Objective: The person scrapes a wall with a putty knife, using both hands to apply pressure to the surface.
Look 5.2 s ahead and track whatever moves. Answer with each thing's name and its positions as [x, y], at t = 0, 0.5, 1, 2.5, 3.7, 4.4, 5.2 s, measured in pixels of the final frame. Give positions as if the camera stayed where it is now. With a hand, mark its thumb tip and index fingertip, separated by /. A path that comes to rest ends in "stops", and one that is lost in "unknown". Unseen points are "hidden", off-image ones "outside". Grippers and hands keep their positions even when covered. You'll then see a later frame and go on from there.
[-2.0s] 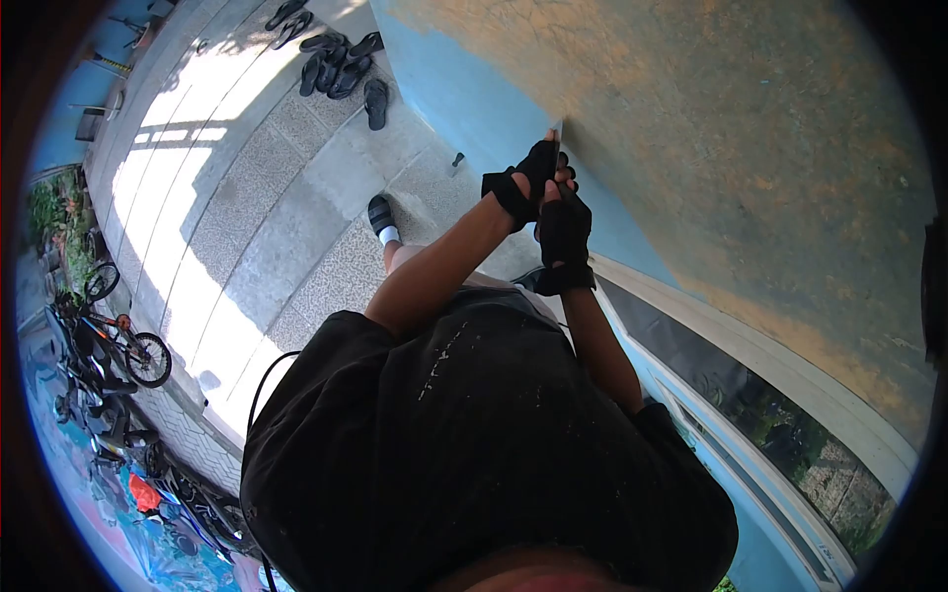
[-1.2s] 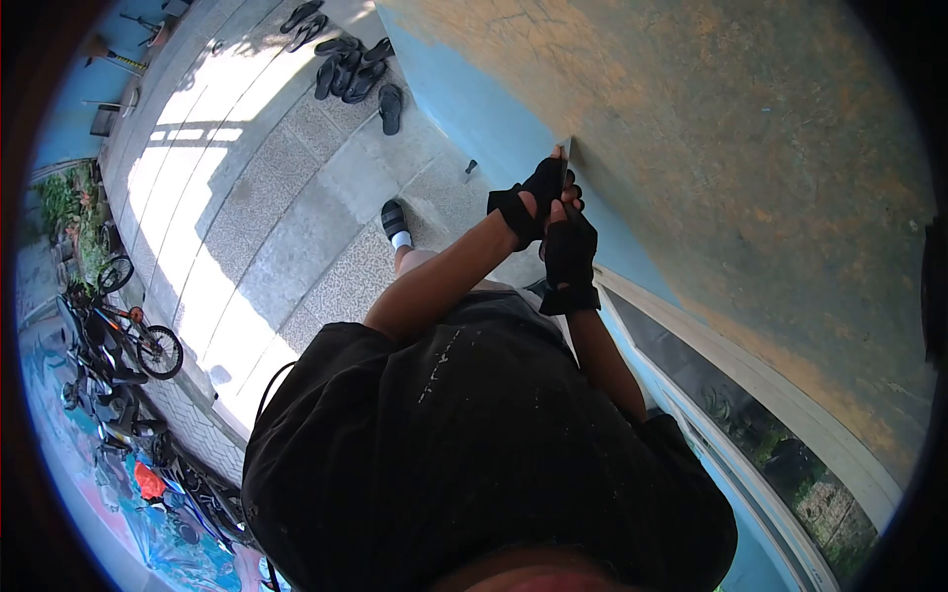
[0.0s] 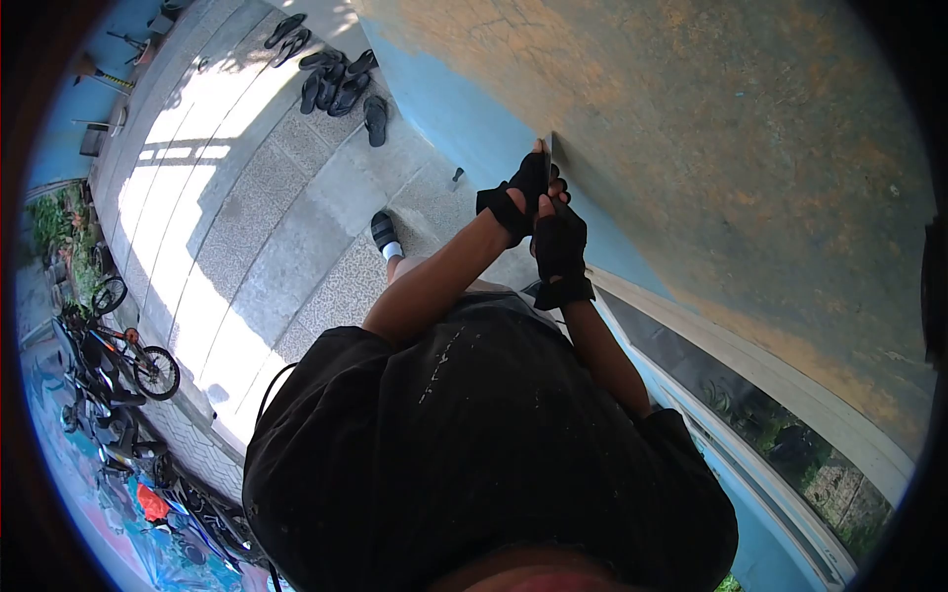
metal putty knife with wooden handle: [550, 160] [532, 146] [534, 145] [510, 155] [511, 210] [489, 234] [521, 211]
left hand: [539, 140]/[543, 179] [527, 130]/[532, 167] [523, 127]/[534, 164] [493, 169]/[501, 178] [527, 237]/[517, 215] [491, 264]/[497, 223] [528, 237]/[520, 199]
right hand: [544, 198]/[537, 203] [533, 187]/[530, 185] [534, 187]/[529, 189] [517, 171]/[513, 161] [510, 247]/[516, 225] [481, 272]/[485, 247] [504, 247]/[520, 219]

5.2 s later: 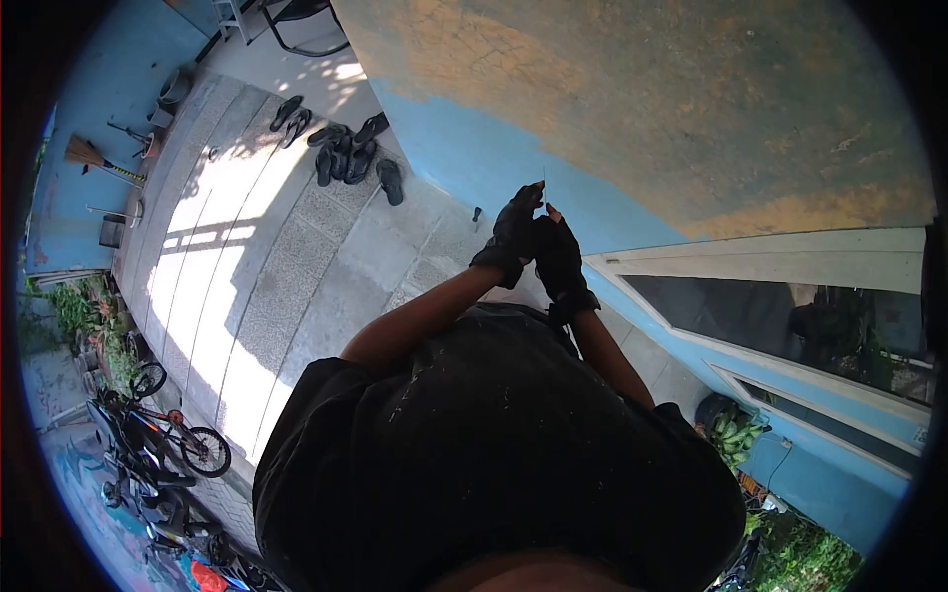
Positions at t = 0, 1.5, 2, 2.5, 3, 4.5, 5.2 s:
metal putty knife with wooden handle: [545, 195] [568, 162] [572, 162] [563, 157] [557, 163] [554, 162] [540, 156]
left hand: [556, 215]/[542, 187] [554, 155]/[574, 171] [557, 158]/[582, 170] [550, 154]/[572, 170] [549, 155]/[561, 176] [541, 146]/[557, 163] [530, 139]/[541, 158]
right hand: [540, 226]/[546, 203] [574, 183]/[574, 207] [581, 183]/[570, 206] [573, 176]/[560, 195] [559, 185]/[551, 197] [546, 201]/[553, 209] [537, 198]/[543, 202]

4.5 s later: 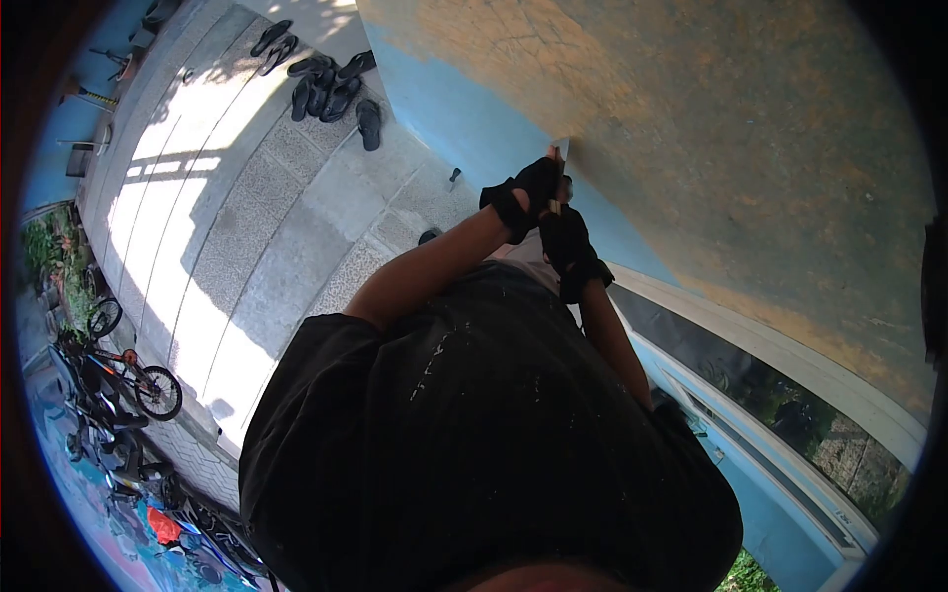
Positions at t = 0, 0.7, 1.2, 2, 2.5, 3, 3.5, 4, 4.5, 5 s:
metal putty knife with wooden handle: [560, 167] [545, 156] [554, 160] [539, 152] [556, 168] [559, 172] stops
left hand: [550, 146]/[563, 170] [540, 136]/[547, 162] [539, 138]/[549, 163] [528, 136]/[536, 164] [552, 148]/[552, 180] [553, 148]/[558, 176] [549, 149]/[563, 174] [555, 149]/[558, 181] [552, 143]/[561, 171] [556, 150]/[561, 182]

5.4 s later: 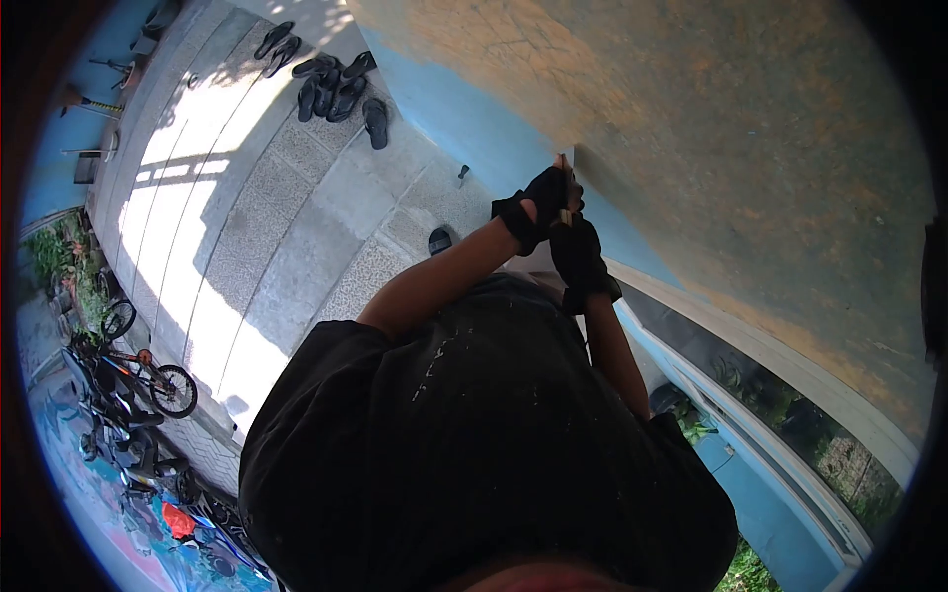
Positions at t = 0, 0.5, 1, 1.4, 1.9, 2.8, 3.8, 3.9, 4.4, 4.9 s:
metal putty knife with wooden handle: [569, 176] [557, 167] [565, 170] [561, 166] [558, 168] [559, 162] [480, 162] [492, 173] [496, 202] [561, 234]
left hand: [561, 152]/[567, 185] [549, 142]/[551, 176] [554, 148]/[562, 179] [548, 146]/[558, 177] [553, 146]/[556, 179] [549, 138]/[557, 170] [465, 185]/[480, 185] [461, 190]/[469, 190] [516, 212]/[514, 207] [568, 253]/[568, 245]
right hand: [546, 218]/[552, 217] [544, 209]/[548, 213] [549, 218]/[555, 220] [545, 216]/[552, 217] [539, 214]/[544, 214] [541, 206]/[544, 211] [485, 182]/[486, 171] [492, 198]/[504, 173] [504, 248]/[508, 219] [560, 276]/[568, 242]

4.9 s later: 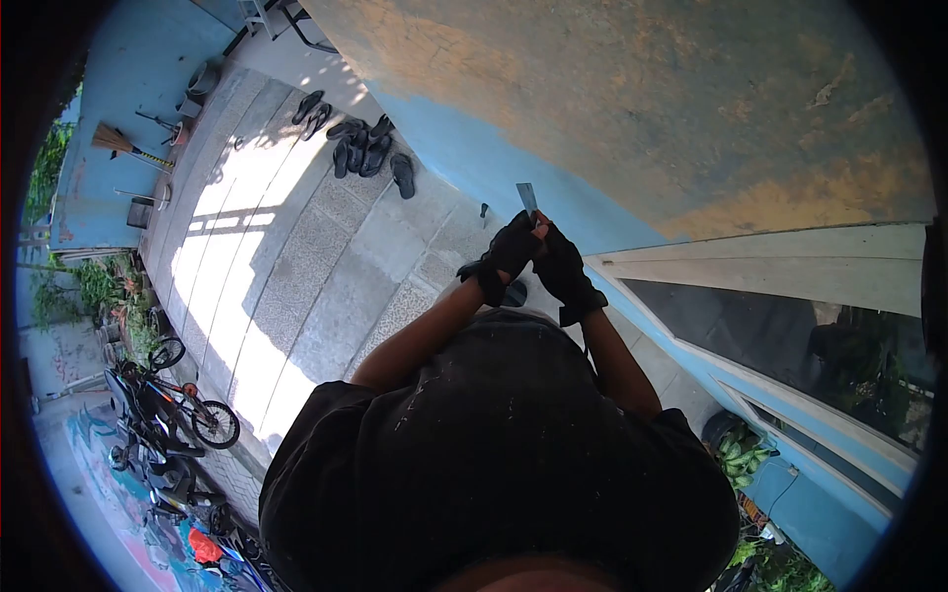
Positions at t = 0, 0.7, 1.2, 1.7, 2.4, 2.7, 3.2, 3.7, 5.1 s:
metal putty knife with wooden handle: [530, 209] [596, 201] [597, 194] [590, 195] [580, 188] [581, 189] [583, 190] [567, 181] [560, 181]
left hand: [541, 226]/[544, 222] [582, 193]/[619, 213] [576, 178]/[600, 209] [576, 182]/[593, 207] [568, 175]/[576, 203] [571, 176]/[580, 202] [573, 175]/[587, 202] [556, 166]/[569, 191] [550, 168]/[562, 192]
right hand: [535, 246]/[538, 215] [587, 237]/[587, 231] [596, 221]/[590, 238] [592, 223]/[593, 236] [578, 218]/[575, 227] [582, 221]/[579, 232] [580, 215]/[577, 228] [565, 207]/[565, 219] [559, 209]/[560, 220]

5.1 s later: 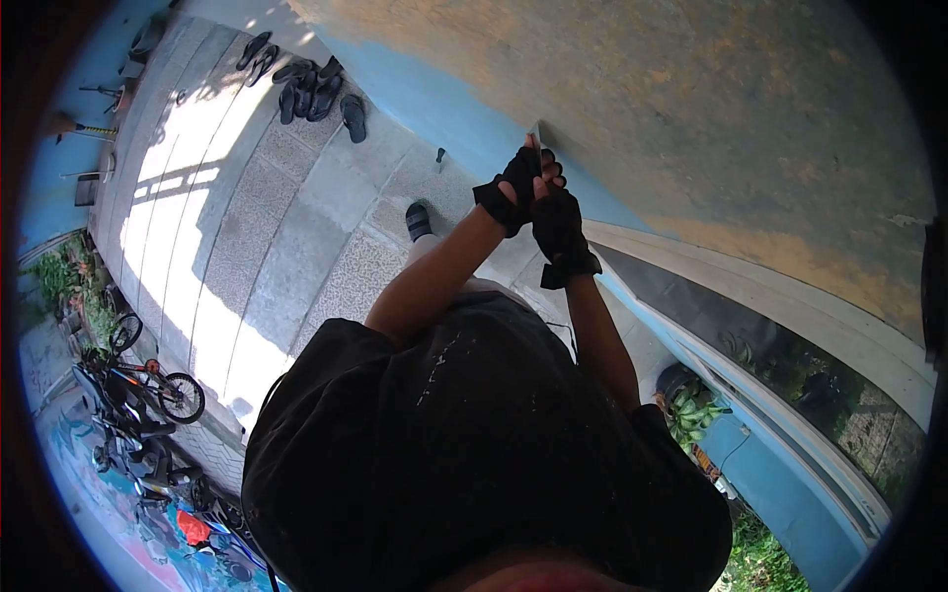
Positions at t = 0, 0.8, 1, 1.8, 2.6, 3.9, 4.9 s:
metal putty knife with wooden handle: [538, 151] [520, 132] [524, 140] [488, 104] [454, 141] [434, 147] [347, 196]
left hand: [527, 133]/[539, 162] [506, 120]/[525, 146] [513, 124]/[523, 156] [471, 99]/[495, 122] [449, 151]/[479, 165] [308, 131]/[331, 141] [69, 372]/[85, 401]
right hand: [536, 186]/[534, 195] [523, 169]/[522, 171] [523, 173]/[520, 175] [496, 136]/[492, 134] [428, 181]/[460, 130] [426, 181]/[439, 160] [344, 232]/[356, 207]

